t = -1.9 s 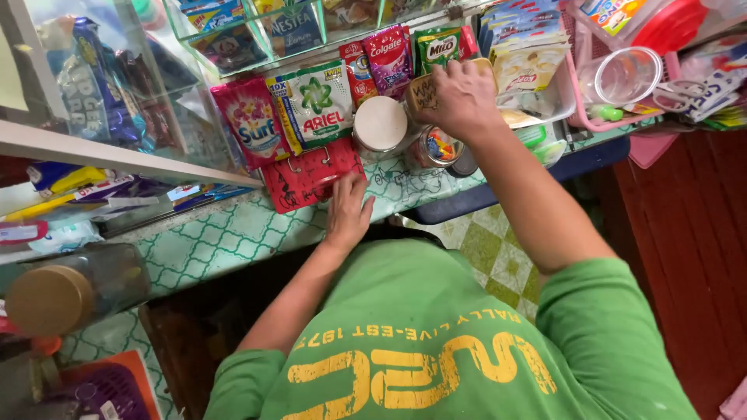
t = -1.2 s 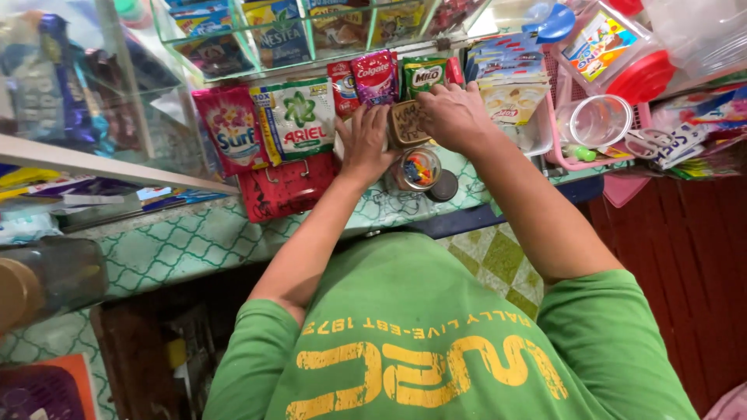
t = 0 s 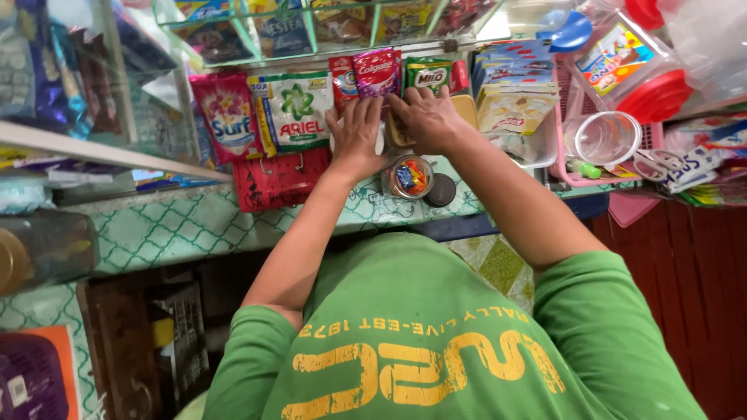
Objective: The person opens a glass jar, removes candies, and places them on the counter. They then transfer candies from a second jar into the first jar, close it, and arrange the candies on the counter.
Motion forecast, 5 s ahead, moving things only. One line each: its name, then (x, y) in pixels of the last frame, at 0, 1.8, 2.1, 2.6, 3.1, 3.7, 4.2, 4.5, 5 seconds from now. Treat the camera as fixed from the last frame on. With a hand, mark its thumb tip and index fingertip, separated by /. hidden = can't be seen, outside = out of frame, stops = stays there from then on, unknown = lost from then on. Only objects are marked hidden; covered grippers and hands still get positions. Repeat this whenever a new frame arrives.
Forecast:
square glass jar: (458, 119) (457, 124) (433, 101) (452, 117) (443, 123) (462, 111) (381, 125) (355, 148) (285, 140)
plain gold lid: (465, 110) (460, 117) (430, 92) (451, 110) (439, 120) (470, 105) (384, 105) (342, 123) (457, 128)
jar with handwritten gold lid: (404, 126) (424, 120) stops
left hand: (385, 158)/(379, 97) (322, 217)/(309, 179) (294, 231)/(287, 198) (298, 219)/(290, 215) (353, 191)/(343, 189) (391, 162)/(391, 123) (414, 167)/(381, 84) (377, 197)/(363, 125) (316, 179)/(276, 135)
right hand: (420, 152)/(391, 97) (444, 125)/(481, 95) (416, 102)/(450, 79) (454, 110)/(458, 100) (452, 149)/(448, 98) (481, 138)/(473, 77) (419, 163)/(399, 58) (407, 180)/(354, 126) (464, 152)/(463, 132)

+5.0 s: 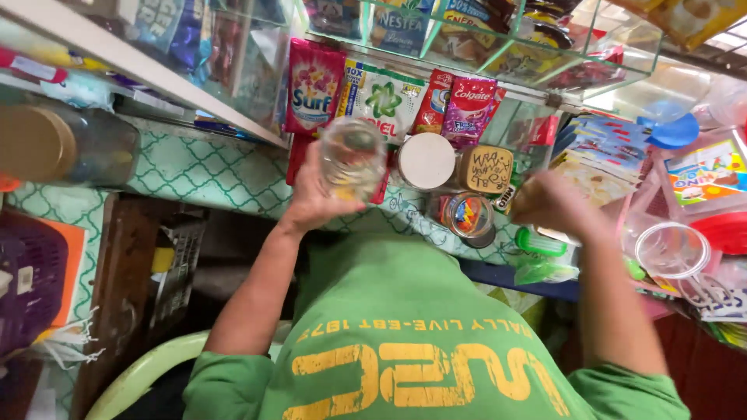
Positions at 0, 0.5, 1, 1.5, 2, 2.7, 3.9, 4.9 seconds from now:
plain gold lid: (523, 202) (499, 212) (503, 206) stops
bunch of green Milo sachets: (509, 196) (523, 173) (537, 152) (550, 132) (558, 132) (557, 127) (554, 132) (546, 128)
left hand: (365, 205)/(340, 145) (376, 181)/(331, 140) (375, 182)/(334, 142) (376, 184)/(335, 144) (378, 184)/(337, 145) (377, 182)/(336, 144) (377, 179)/(336, 144) (377, 175)/(340, 143)
right hand: (515, 221)/(522, 200) (479, 198)/(493, 170) (493, 189)/(507, 175) (569, 128)/(596, 110) (583, 120)/(620, 106) (538, 144)/(563, 127) (521, 155)/(576, 128) (545, 144)/(555, 115)

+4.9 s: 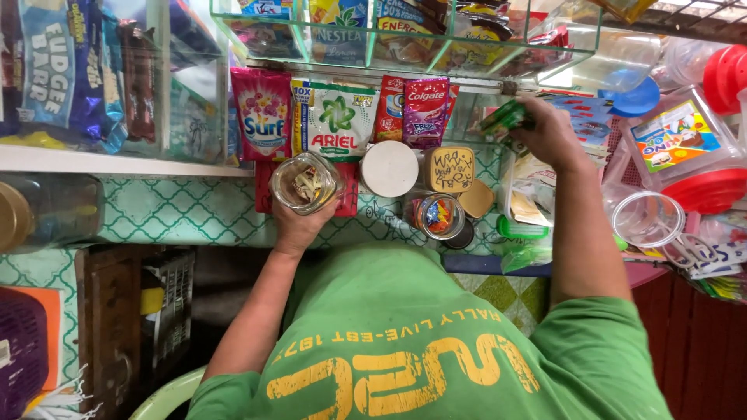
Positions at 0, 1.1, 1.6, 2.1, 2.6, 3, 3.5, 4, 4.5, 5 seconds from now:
square glass jar: (306, 183) (306, 185) (297, 182) (296, 182) (301, 182) (301, 182) (277, 182) (528, 148) (563, 159) (521, 179)
bunch of green Milo sachets: (505, 119) (499, 126) (471, 120) (480, 105) (481, 111) (489, 101) (345, 58) (313, 37) (438, 49) (456, 69)
left hand: (337, 194)/(291, 170) (339, 196)/(299, 170) (329, 194)/(281, 167) (325, 213)/(267, 188) (465, 144)/(477, 110) (469, 113)/(484, 86) (345, 87)/(297, 36) (326, 61)/(296, 41) (435, 68)/(416, 29) (449, 84)/(431, 44)
right hand: (506, 135)/(512, 104) (511, 140)/(523, 109) (479, 131)/(480, 98) (489, 112)/(497, 86) (486, 117)/(487, 95) (493, 114)/(498, 85) (321, 211)/(317, 195) (527, 208)/(573, 183) (566, 192)/(602, 176) (517, 208)/(541, 202)

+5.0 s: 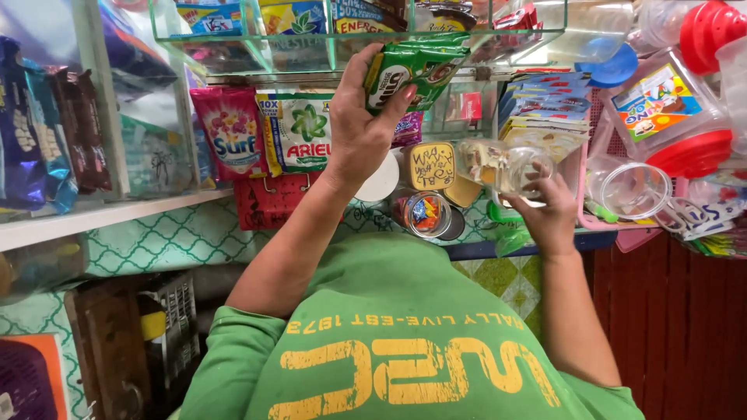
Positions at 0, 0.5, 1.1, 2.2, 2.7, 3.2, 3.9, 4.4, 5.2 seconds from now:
bunch of green Milo sachets: (417, 72) (436, 75) (453, 88) (505, 104) (491, 108) (478, 111) (477, 115) (480, 112) (486, 114)
Colgate sachets: (407, 129) (407, 129) (407, 129) (407, 129) (407, 129) (407, 129) (415, 129) (417, 112) (455, 108)
left hand: (412, 89)/(387, 50) (432, 93)/(408, 53) (450, 95)/(443, 72) (501, 107)/(508, 77) (495, 131)/(504, 110) (507, 150)/(504, 144) (397, 94)/(406, 96) (389, 93)/(397, 91) (442, 84)/(458, 84)
right hand: (504, 197)/(527, 188) (497, 212)/(521, 210) (511, 191)/(524, 195) (520, 129)/(530, 107) (485, 121)/(501, 107) (485, 116)/(499, 99) (486, 114)/(503, 87) (486, 114)/(508, 86) (511, 220)/(511, 217)

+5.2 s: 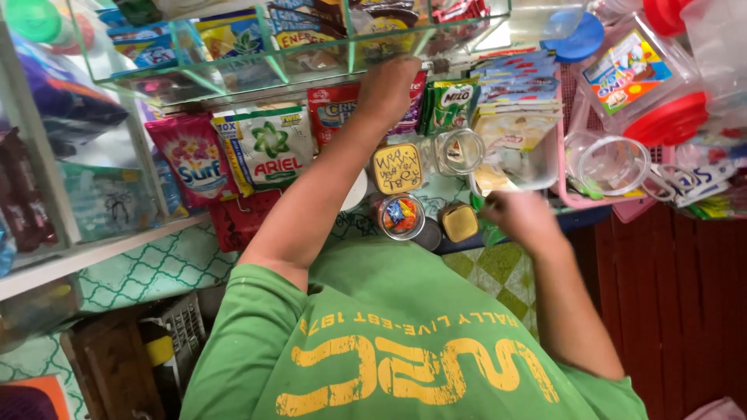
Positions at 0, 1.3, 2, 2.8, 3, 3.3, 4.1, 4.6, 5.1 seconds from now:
plain gold lid: (460, 223) (453, 152) (436, 203) (439, 202) (439, 202) (439, 202) (439, 202) hidden hidden
Colgate sachets: (412, 105) (388, 104) stops
round white lid: (355, 191) (355, 191) (355, 191) (355, 191) (355, 191) (308, 198) (319, 198) (313, 199) (303, 203)
jar with handwritten gold lid: (397, 168) (399, 168) (400, 170) (418, 163) stops
left hand: (398, 82)/(414, 79) (397, 187)/(403, 144) (367, 195)/(406, 144) (377, 181)/(422, 134) (343, 189)/(345, 126) (317, 223)/(298, 189) (362, 210)/(322, 166) (365, 201)/(336, 164) (358, 204)/(334, 169)
right hand: (486, 211)/(486, 207) (475, 181)/(442, 129) (438, 226)/(431, 187) (440, 246)/(440, 221) (403, 225)/(401, 201) (342, 221)/(309, 164) (335, 214)/(329, 153) (343, 214)/(330, 160) (331, 199)/(319, 148)

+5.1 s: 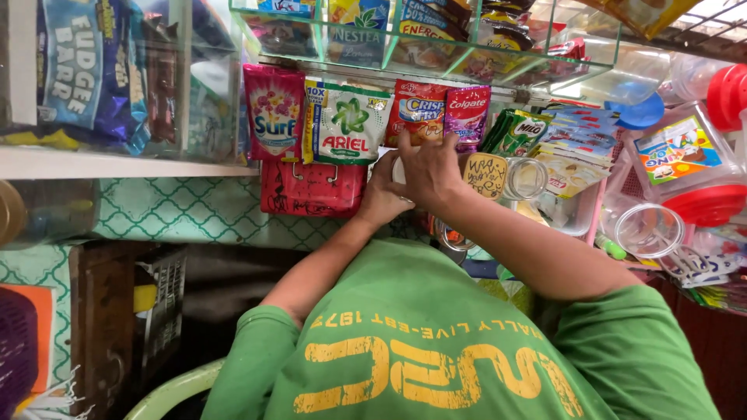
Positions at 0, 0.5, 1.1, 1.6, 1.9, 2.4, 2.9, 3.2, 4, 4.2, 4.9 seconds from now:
round white lid: (406, 174) (403, 180) (395, 173) (284, 229) (241, 236) (209, 238) (230, 236) (250, 230) (292, 188) (295, 190) (301, 189)
round clear candy jar: (396, 176) (396, 180) (404, 175) (411, 172) stops
handful of wrapped candies: hidden hidden hidden hidden hidden hidden (404, 170) (419, 158) hidden hidden hidden
left hand: (421, 197)/(411, 157) (418, 198)/(403, 161) (369, 187)/(364, 159) (298, 220)/(286, 201) (259, 228)/(245, 212) (233, 233)/(223, 221) (251, 231)/(240, 220) (262, 225)/(251, 211) (316, 202)/(294, 173) (322, 217)/(294, 174) (399, 222)/(406, 215)
right hand: (393, 186)/(398, 135) (408, 209)/(397, 141) (404, 219)/(385, 145) (414, 179)/(414, 156) (400, 168)/(406, 158) (407, 170)/(410, 163) (404, 189)/(402, 164) (412, 174)/(413, 154) (400, 170)/(406, 168) (398, 170)/(405, 171) (441, 170)/(444, 165)

